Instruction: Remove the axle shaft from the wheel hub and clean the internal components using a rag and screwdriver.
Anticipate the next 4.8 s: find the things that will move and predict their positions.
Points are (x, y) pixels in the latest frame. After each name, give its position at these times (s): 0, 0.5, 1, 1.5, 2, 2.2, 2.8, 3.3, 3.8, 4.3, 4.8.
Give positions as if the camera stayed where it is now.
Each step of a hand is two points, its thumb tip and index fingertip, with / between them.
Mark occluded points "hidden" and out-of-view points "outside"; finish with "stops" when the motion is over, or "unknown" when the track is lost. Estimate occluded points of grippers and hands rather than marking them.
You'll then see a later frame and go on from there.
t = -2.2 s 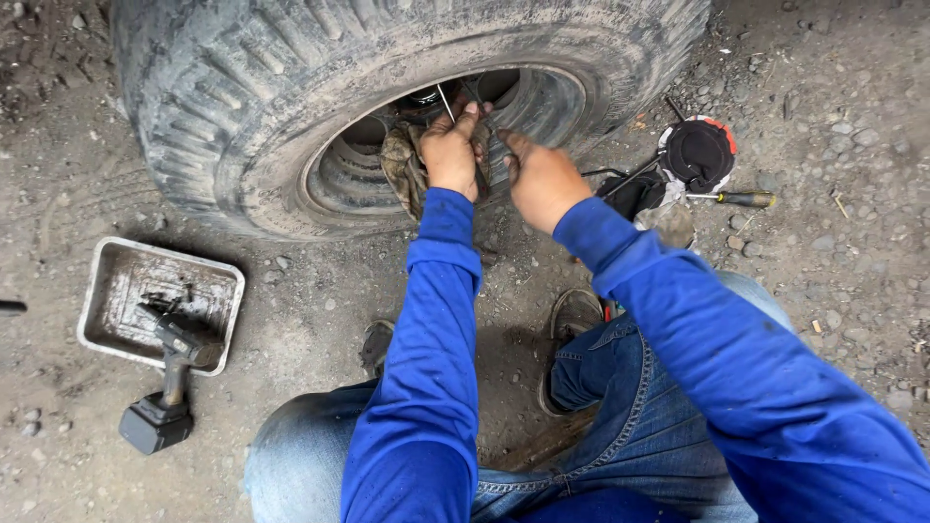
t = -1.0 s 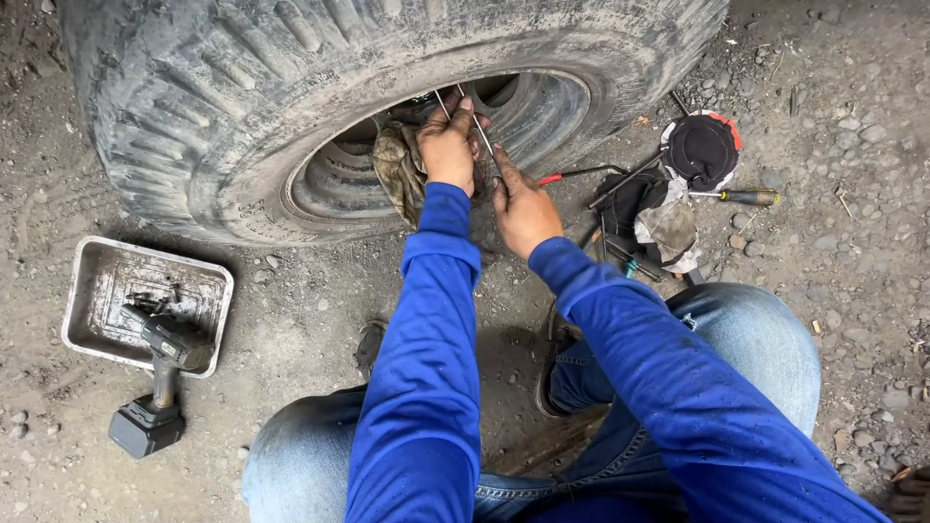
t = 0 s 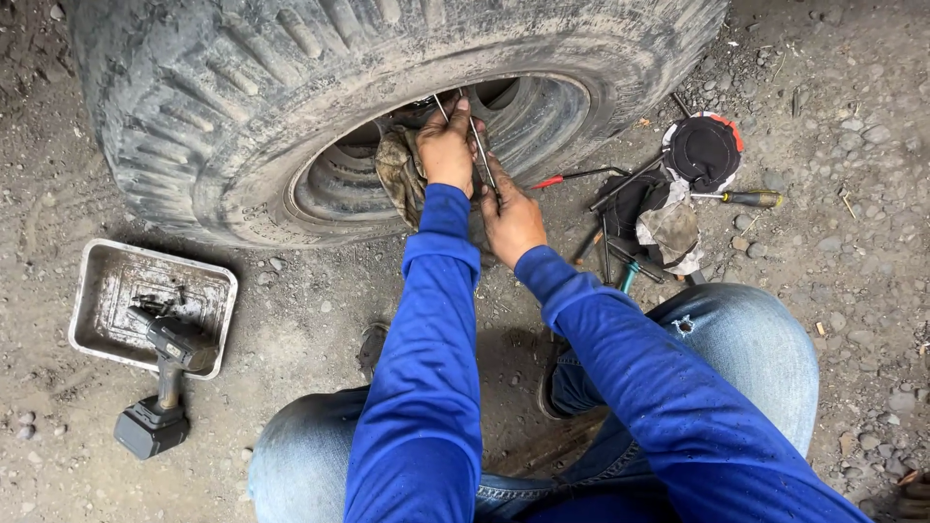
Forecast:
screwdriver with black and yellow handle: (485, 161) (485, 162) (490, 144) (516, 133) (487, 170) (490, 162) (516, 122) (489, 155) (511, 142) (520, 127) (479, 157)
left hand: (467, 103)/(468, 101) (460, 93)/(463, 94) (461, 93)/(460, 96) (463, 88)/(462, 95) (457, 89)/(458, 95) (459, 89)/(460, 96) (461, 98)/(460, 89) (465, 92)/(461, 86) (468, 87)/(468, 83) (466, 84)/(466, 81) (458, 90)/(456, 86)
right hand: (488, 192)/(488, 157) (488, 187)/(484, 150) (512, 187)/(491, 149) (522, 163)/(507, 137) (483, 187)/(484, 158) (492, 178)/(487, 154) (519, 142)/(506, 126) (491, 176)/(485, 148) (508, 160)/(498, 136) (518, 152)/(503, 129) (480, 179)/(475, 151)

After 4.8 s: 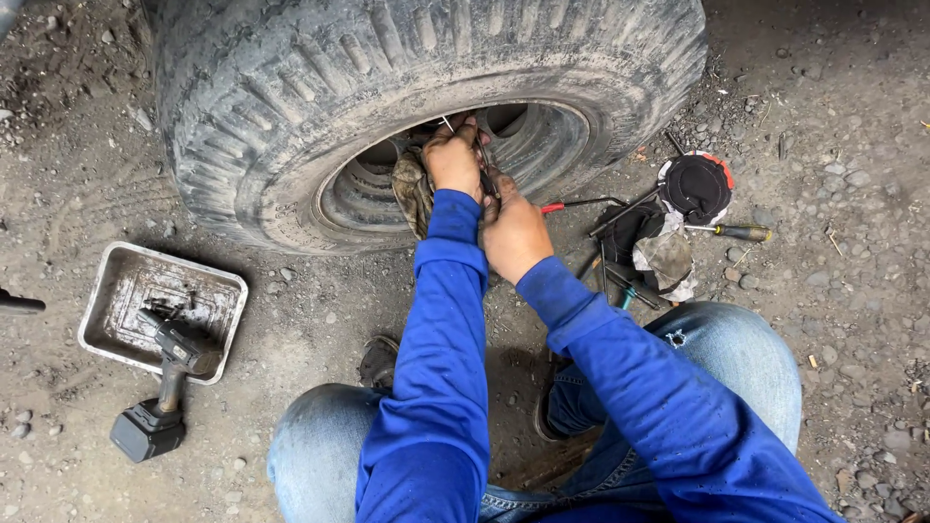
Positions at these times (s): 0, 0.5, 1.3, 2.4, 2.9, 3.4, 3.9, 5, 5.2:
screwdriver with black and yellow handle: (491, 179) (489, 186) (540, 149) (497, 184) (501, 183) (500, 181) (498, 184) (520, 176) (527, 165)
screwdriver with dark reddish handle: (469, 155) (468, 158) (488, 162) (473, 164) (478, 161) (477, 162) (478, 163) (487, 162) (492, 164)
left hand: (474, 121)/(473, 117) (475, 124)/(474, 119) (500, 124)/(495, 117) (482, 139)/(478, 129) (490, 143)/(488, 133) (484, 138)/(481, 129) (481, 130)/(480, 124) (493, 132)/(491, 125) (500, 131)/(499, 124)
right hand: (492, 198)/(488, 173) (491, 206)/(489, 179) (536, 157)/(527, 146) (497, 205)/(493, 177) (505, 210)/(502, 180) (504, 207)/(500, 177) (502, 211)/(499, 182) (508, 180)/(503, 163) (517, 171)/(513, 159)

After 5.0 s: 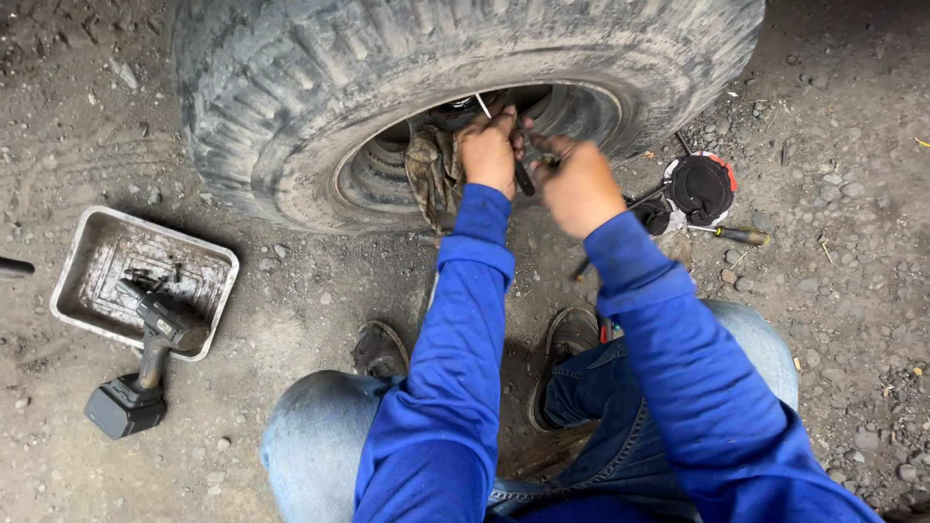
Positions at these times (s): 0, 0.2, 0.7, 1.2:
screwdriver with black and yellow handle: (543, 160) (552, 148) (563, 137) (522, 167)
right hand: (531, 163)/(526, 145) (542, 153)/(537, 141) (553, 145)/(548, 135) (516, 181)/(516, 155)

